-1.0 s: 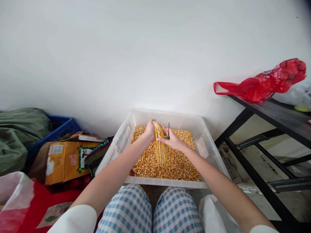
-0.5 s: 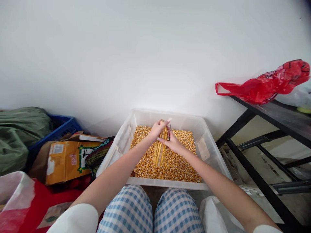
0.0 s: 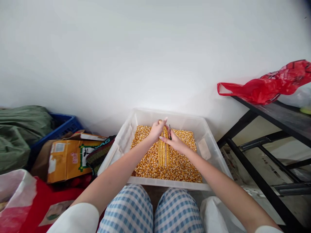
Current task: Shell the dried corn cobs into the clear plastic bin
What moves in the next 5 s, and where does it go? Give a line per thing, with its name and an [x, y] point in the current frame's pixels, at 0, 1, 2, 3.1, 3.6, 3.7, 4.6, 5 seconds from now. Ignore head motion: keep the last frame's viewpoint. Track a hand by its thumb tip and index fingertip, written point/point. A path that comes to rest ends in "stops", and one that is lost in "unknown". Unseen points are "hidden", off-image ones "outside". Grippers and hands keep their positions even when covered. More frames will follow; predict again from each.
dried yellow corn cob: [163, 145] [163, 144] [160, 140] [156, 137] [155, 136] [155, 134] [154, 136] [152, 135]
small green-handled screwdriver: [171, 135] [169, 136] [168, 138] [165, 140] [166, 141] [164, 142] [164, 144] [162, 144]
left hand: [167, 119]/[167, 127] [163, 116]/[163, 123] [159, 115]/[159, 121] [154, 114]/[154, 117] [152, 114]/[151, 116] [151, 113]/[150, 115] [149, 114]/[149, 116] [146, 114]/[146, 116]
right hand: [162, 139]/[164, 127] [160, 143]/[162, 135] [160, 145]/[160, 136] [157, 149]/[160, 141] [157, 150]/[161, 143] [155, 153]/[160, 142] [157, 155]/[162, 146] [154, 155]/[161, 144]

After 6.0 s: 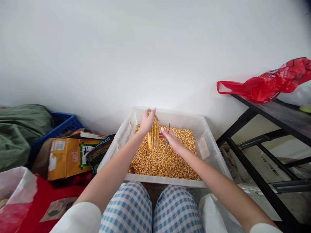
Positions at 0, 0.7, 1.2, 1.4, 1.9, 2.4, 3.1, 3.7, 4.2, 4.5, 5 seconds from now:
dried yellow corn cob: [154, 133] [160, 137] [159, 138] [159, 138] [159, 138] [156, 133] [156, 133] [165, 138] [164, 142] stops
small green-handled screwdriver: [166, 140] [170, 135] [170, 136] [169, 136] [169, 137] [166, 141] [165, 143] [171, 131] stops
left hand: [155, 109]/[155, 114] [163, 116]/[166, 125] [163, 118]/[167, 127] [162, 117]/[166, 126] [160, 116]/[165, 125] [147, 109]/[155, 117] [145, 108]/[153, 116] [153, 111]/[161, 119] [163, 114]/[169, 124] stops

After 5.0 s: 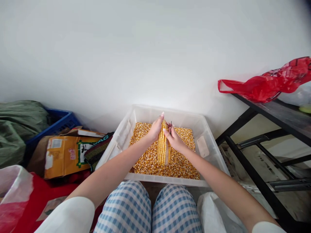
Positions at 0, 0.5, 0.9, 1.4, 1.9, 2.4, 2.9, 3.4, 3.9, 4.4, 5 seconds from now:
left hand: [163, 115]/[168, 123] [162, 113]/[168, 121] [167, 118]/[170, 124] [167, 118]/[172, 123] [164, 116]/[169, 122] [168, 117]/[171, 126] [166, 117]/[170, 124] [167, 118]/[171, 125] [168, 119]/[177, 126] [168, 118]/[176, 126] [166, 118]/[168, 126]
right hand: [165, 132]/[165, 129] [170, 125]/[164, 122] [169, 127]/[166, 124] [169, 126]/[165, 124] [168, 126]/[165, 123] [167, 129]/[165, 124] [168, 128]/[164, 123] [169, 127]/[165, 124] [168, 129]/[165, 127] [166, 130]/[164, 126] [164, 134]/[164, 129]

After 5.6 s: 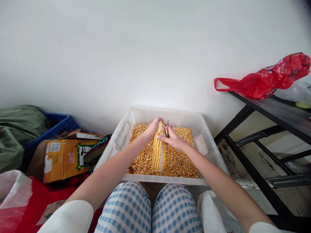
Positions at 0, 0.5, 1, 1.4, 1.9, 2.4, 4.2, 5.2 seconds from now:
dried yellow corn cob: [159, 146] [157, 147] [158, 140] [156, 138] [154, 137] [153, 132] [149, 128] [148, 127]
small green-handled screwdriver: [168, 132] [167, 133] [165, 132] [165, 131] [164, 131] [161, 132] hidden [167, 146]
left hand: [163, 118]/[164, 125] [162, 119]/[163, 125] [155, 113]/[159, 119] [152, 110]/[154, 117] [150, 108]/[151, 116] [141, 107]/[145, 112] [134, 108]/[137, 112] [129, 111]/[133, 114]
right hand: [160, 137]/[162, 132] [159, 141]/[162, 132] [158, 138]/[158, 129] [159, 135]/[159, 135] [159, 134]/[159, 136] [159, 132]/[155, 133] [159, 133]/[158, 127] [162, 128]/[158, 124]

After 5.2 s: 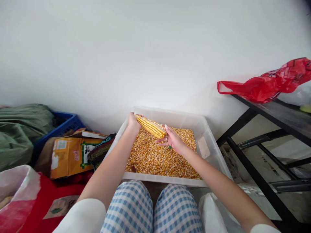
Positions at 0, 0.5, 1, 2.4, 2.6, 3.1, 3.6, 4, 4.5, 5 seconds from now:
dried yellow corn cob: [151, 127] [151, 128] [152, 127] [154, 131] [156, 134] [157, 136] [162, 139] stops
left hand: [134, 112]/[137, 114] [134, 114]/[138, 115] [134, 114]/[139, 115] [139, 113]/[143, 115] [144, 114]/[148, 117] [147, 115]/[150, 117] [154, 117]/[157, 120] stops
right hand: [166, 128]/[161, 125] [165, 131]/[162, 127] [165, 129]/[162, 126] [164, 131]/[162, 137] [160, 136]/[162, 138] [162, 134]/[163, 141] [162, 135]/[165, 138] [162, 135]/[164, 138] [161, 136]/[162, 137] [167, 132]/[164, 136]

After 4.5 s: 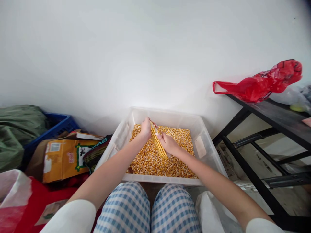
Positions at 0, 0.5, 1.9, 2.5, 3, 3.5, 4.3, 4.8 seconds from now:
dried yellow corn cob: [157, 140] [159, 141] [151, 133] [162, 144] [162, 143] [162, 139] [158, 136] [157, 135]
left hand: [150, 119]/[152, 121] [150, 120]/[154, 122] [145, 109]/[149, 116] [161, 120]/[163, 126] [156, 116]/[158, 123] [154, 114]/[156, 121] [149, 114]/[152, 119] [145, 113]/[147, 117]
right hand: [158, 136]/[159, 138] [163, 132]/[161, 136] [162, 133]/[160, 131] [161, 132]/[158, 130] [159, 131]/[155, 128] unknown

